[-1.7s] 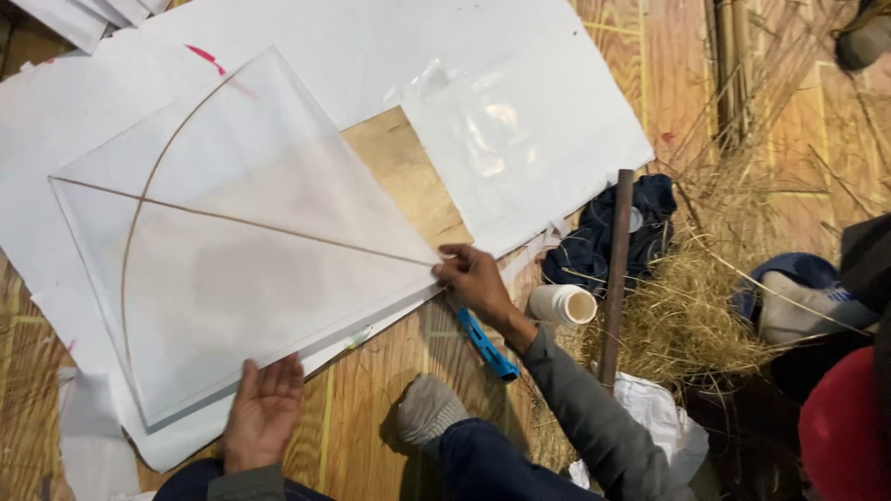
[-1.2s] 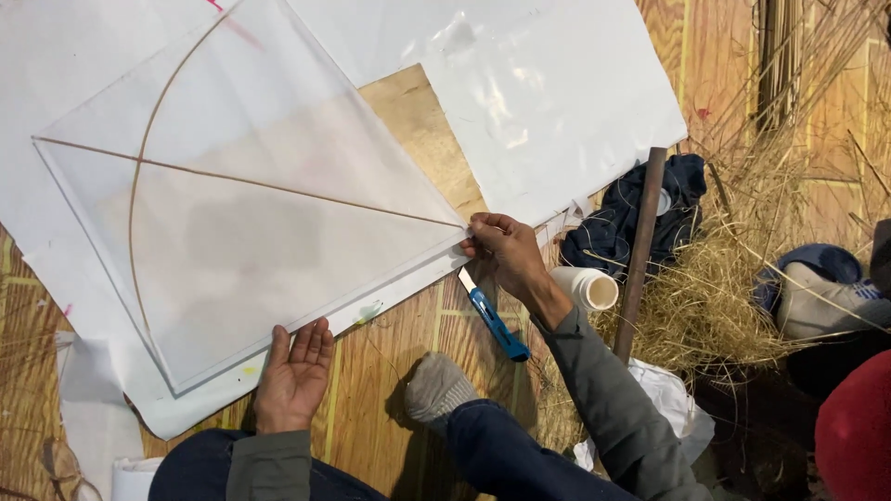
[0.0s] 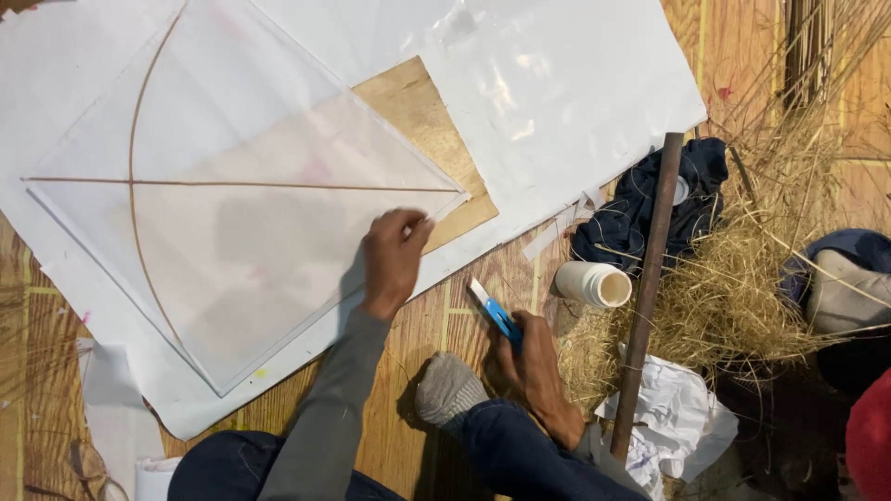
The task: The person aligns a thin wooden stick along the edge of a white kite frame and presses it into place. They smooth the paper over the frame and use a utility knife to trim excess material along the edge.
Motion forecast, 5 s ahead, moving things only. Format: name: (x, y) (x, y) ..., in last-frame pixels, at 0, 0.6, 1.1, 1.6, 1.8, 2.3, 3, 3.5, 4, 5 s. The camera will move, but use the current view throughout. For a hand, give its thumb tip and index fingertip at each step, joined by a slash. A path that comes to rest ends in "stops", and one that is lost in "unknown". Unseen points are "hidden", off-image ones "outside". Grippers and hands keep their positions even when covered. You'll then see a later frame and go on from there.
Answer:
blue utility knife: (500, 317) (481, 243) (472, 239) (470, 239) (468, 238) (468, 253) (472, 242) (502, 245) (490, 257) (482, 251)
left hand: (431, 219)/(428, 216) (463, 196)/(448, 194) (463, 194)/(448, 192) (461, 194)/(447, 193) (461, 195)/(447, 192) (461, 194)/(447, 193) (462, 195)/(448, 193) (460, 194)/(448, 191) (439, 212)/(441, 193) (445, 220)/(438, 201)
right hand: (502, 342)/(511, 315) (480, 262)/(488, 254) (472, 258)/(479, 252) (466, 257)/(476, 244) (462, 257)/(468, 246) (464, 278)/(465, 271) (469, 265)/(474, 257) (497, 268)/(504, 258) (487, 283)/(505, 266) (480, 273)/(498, 257)

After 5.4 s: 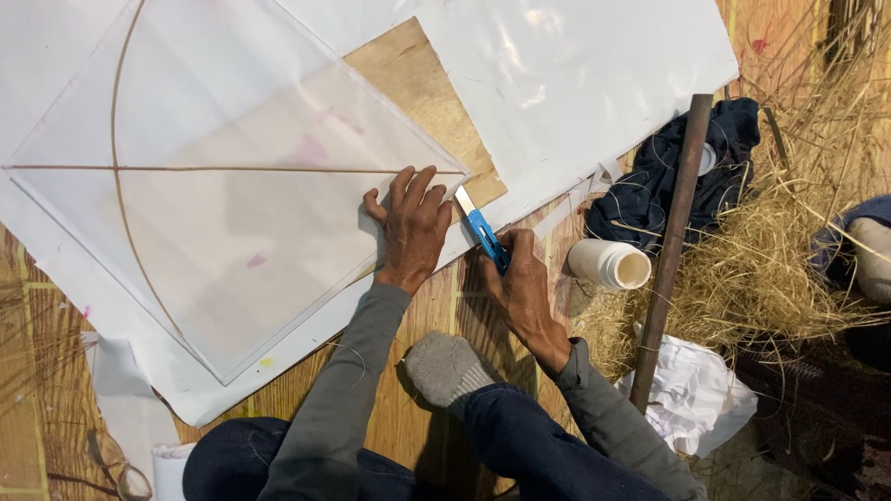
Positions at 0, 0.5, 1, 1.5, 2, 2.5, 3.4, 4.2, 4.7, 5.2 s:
blue utility knife: (487, 238) (511, 285) stops
left hand: (445, 202)/(441, 191) (444, 209)/(443, 202) (445, 209)/(442, 203) (446, 206)/(441, 203) (440, 207)/(440, 202) (398, 242)/(394, 240) (383, 230)/(374, 234) (463, 262)/(433, 216) stops
right hand: (487, 259)/(503, 245) (508, 299)/(528, 278) (476, 209)/(476, 171) (471, 194)/(461, 169) (464, 188)/(465, 158) (465, 190)/(466, 157) (464, 190)/(472, 147) (465, 189)/(474, 146) (468, 189)/(485, 149) (460, 187)/(482, 147)

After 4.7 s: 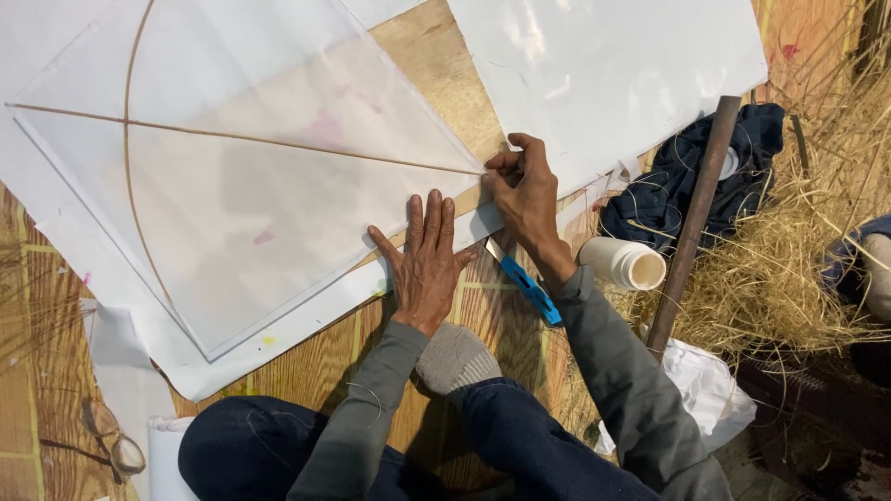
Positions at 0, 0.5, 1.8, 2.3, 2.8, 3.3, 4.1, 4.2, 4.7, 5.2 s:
white paper kite with bamboo frame: (244, 139) (241, 139) (242, 142) (243, 140) (242, 140) (245, 140) (246, 143) (245, 143) (249, 140) (268, 115)
left hand: (477, 251)/(449, 202) (474, 252)/(449, 203) (370, 238)/(365, 252) (371, 242)/(368, 251) (371, 241)/(368, 248) (371, 239)/(367, 249) (360, 276)/(349, 261) (355, 275)/(347, 266) (350, 262)/(347, 264) (364, 248)/(359, 253)
right hand: (488, 179)/(509, 138) (479, 175)/(505, 136) (485, 174)/(506, 143) (478, 174)/(499, 144) (471, 174)/(544, 132) (423, 201)/(472, 152) (480, 184)/(490, 144) (473, 186)/(471, 147) (459, 193)/(439, 174) (474, 176)/(458, 152)

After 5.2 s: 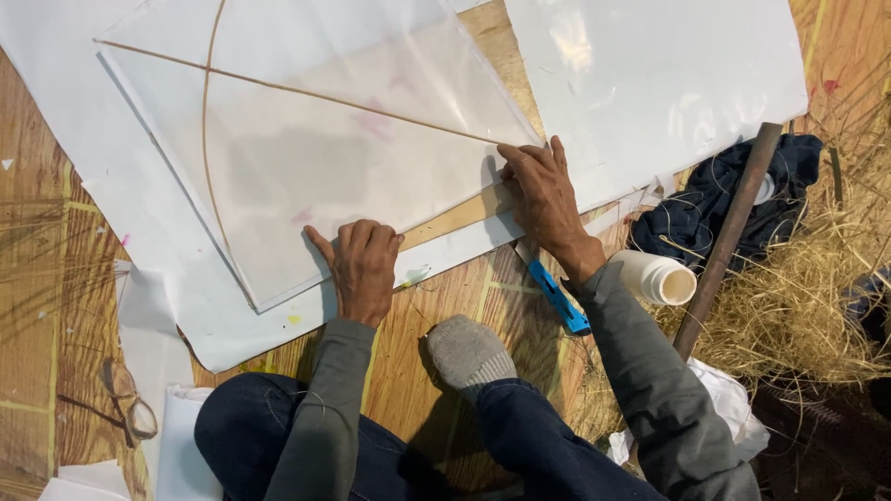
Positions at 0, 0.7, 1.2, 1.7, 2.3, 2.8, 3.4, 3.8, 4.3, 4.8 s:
left hand: (396, 236)/(391, 241) (396, 234)/(387, 242) (392, 227)/(385, 240) (391, 228)/(381, 241) (392, 225)/(383, 237) (377, 246)/(368, 255) (364, 242)/(354, 251) (362, 243)/(352, 251) (341, 259)/(337, 264) (327, 251)/(323, 268)
right hand: (511, 177)/(499, 151) (451, 207)/(429, 173) (476, 195)/(463, 159) (478, 219)/(484, 172) (424, 244)/(432, 195) (450, 232)/(464, 186) (443, 234)/(463, 186) (394, 268)/(401, 212) (455, 224)/(482, 174) (366, 284)/(374, 229)

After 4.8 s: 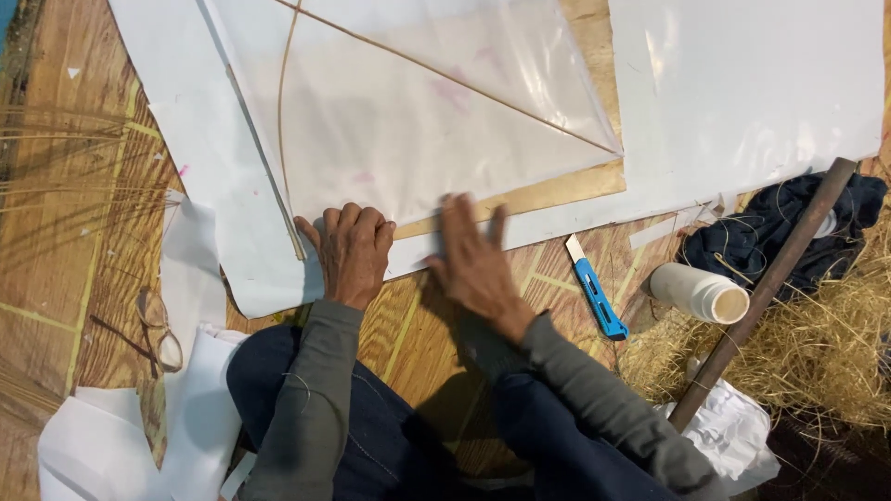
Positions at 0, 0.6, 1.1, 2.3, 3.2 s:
white paper kite with bamboo frame: (404, 58) (410, 45) (415, 30) stops
left hand: (387, 215)/(379, 231) (406, 215)/(394, 220) (427, 202)/(417, 212) (373, 256)/(358, 241) (373, 247)/(367, 241)
right hand: (420, 254)/(438, 200) (509, 214)/(543, 161) (447, 234)/(446, 189) (450, 232)/(447, 187) (409, 216)/(386, 191)

